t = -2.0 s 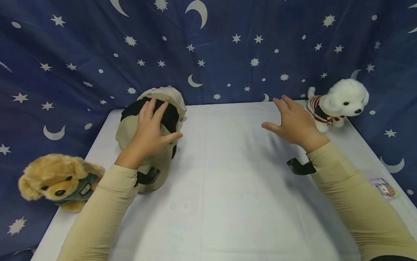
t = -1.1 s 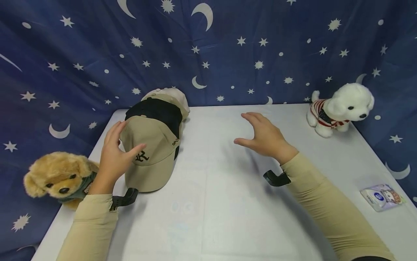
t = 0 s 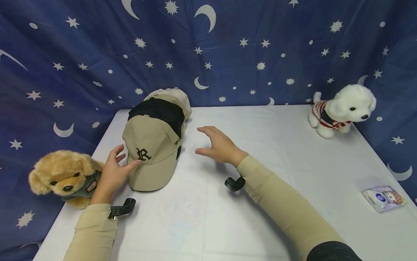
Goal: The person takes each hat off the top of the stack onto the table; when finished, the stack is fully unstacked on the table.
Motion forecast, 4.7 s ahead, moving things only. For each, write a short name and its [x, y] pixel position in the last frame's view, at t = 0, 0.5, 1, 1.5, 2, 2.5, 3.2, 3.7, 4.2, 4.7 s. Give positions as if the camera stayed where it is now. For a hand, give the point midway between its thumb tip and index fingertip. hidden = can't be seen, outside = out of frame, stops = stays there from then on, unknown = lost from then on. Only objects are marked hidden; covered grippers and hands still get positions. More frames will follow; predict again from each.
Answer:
khaki baseball cap with black R: [152, 151] [152, 151] [151, 151] [151, 151] [150, 154] [152, 157] [163, 151] [181, 150] [200, 148] [217, 149]
left hand: [130, 152] [131, 158] [134, 161] [134, 164] [135, 165] [135, 166] [141, 165] [156, 163] [177, 160] [193, 160]
right hand: [195, 140] [179, 141] [170, 142] [165, 142] [161, 146] [162, 142] [179, 130] [196, 128] [214, 126] [231, 123]

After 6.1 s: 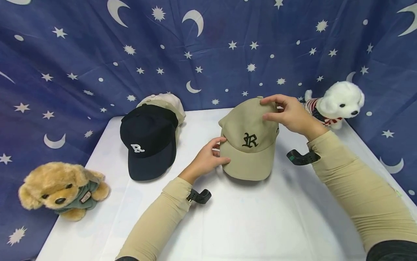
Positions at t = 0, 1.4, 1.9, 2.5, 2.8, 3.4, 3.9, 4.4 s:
khaki baseball cap with black R: [249, 138] [274, 112] [277, 110] [282, 110] [282, 110] [279, 110] [278, 109] [282, 108]
left hand: [227, 149] [257, 127] [260, 124] [265, 123] [267, 124] [265, 125] [266, 126] [269, 125]
right hand: [261, 110] [284, 88] [286, 87] [292, 88] [292, 87] [288, 86] stops

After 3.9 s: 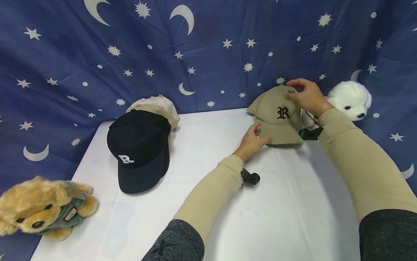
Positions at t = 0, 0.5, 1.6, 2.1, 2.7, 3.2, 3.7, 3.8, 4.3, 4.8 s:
left hand: [265, 129] [268, 128] [227, 123] [201, 135] [166, 148] [140, 161] [122, 166] [119, 167] [114, 169] [114, 168]
right hand: [285, 88] [289, 88] [273, 105] [256, 118] [229, 130] [214, 135] [202, 142] [198, 142] [181, 145] [167, 141]

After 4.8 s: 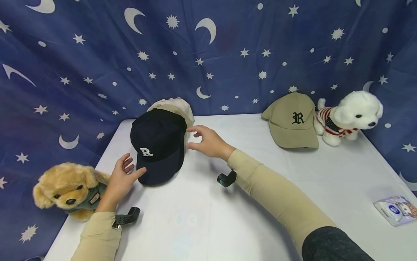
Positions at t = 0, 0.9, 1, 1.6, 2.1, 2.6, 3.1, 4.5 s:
navy baseball cap with white R: [157, 148] [156, 149] [155, 149] [155, 151] [155, 152] [160, 151] [173, 151] [211, 145]
left hand: [136, 161] [142, 162] [142, 162] [142, 161] [140, 162] [144, 164] [156, 162] [188, 162]
right hand: [186, 138] [170, 137] [169, 138] [171, 142] [173, 141] [181, 133] [194, 129] [220, 119]

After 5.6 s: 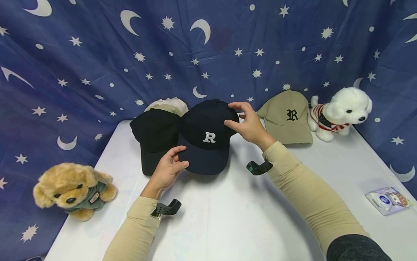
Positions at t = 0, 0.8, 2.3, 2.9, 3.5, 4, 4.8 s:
navy baseball cap with white R: [207, 138] [212, 142] [240, 127] [241, 123] [237, 122] [239, 122] [243, 120]
left hand: [187, 156] [194, 160] [223, 144] [226, 139] [223, 138] [227, 138] [231, 137]
right hand: [226, 114] [228, 116] [249, 102] [251, 99] [245, 98] [248, 99] [254, 99]

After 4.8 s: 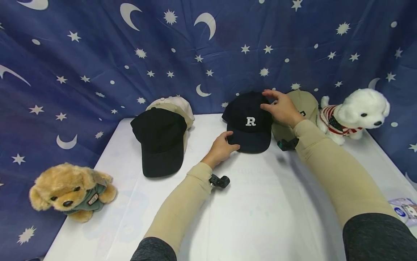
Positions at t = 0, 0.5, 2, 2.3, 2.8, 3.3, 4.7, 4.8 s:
left hand: [235, 138] [227, 136] [169, 149] [152, 149] [140, 150] [143, 154] [146, 157] [146, 157]
right hand: [261, 99] [265, 105] [230, 134] [219, 137] [198, 139] [188, 138] [170, 132] [169, 133]

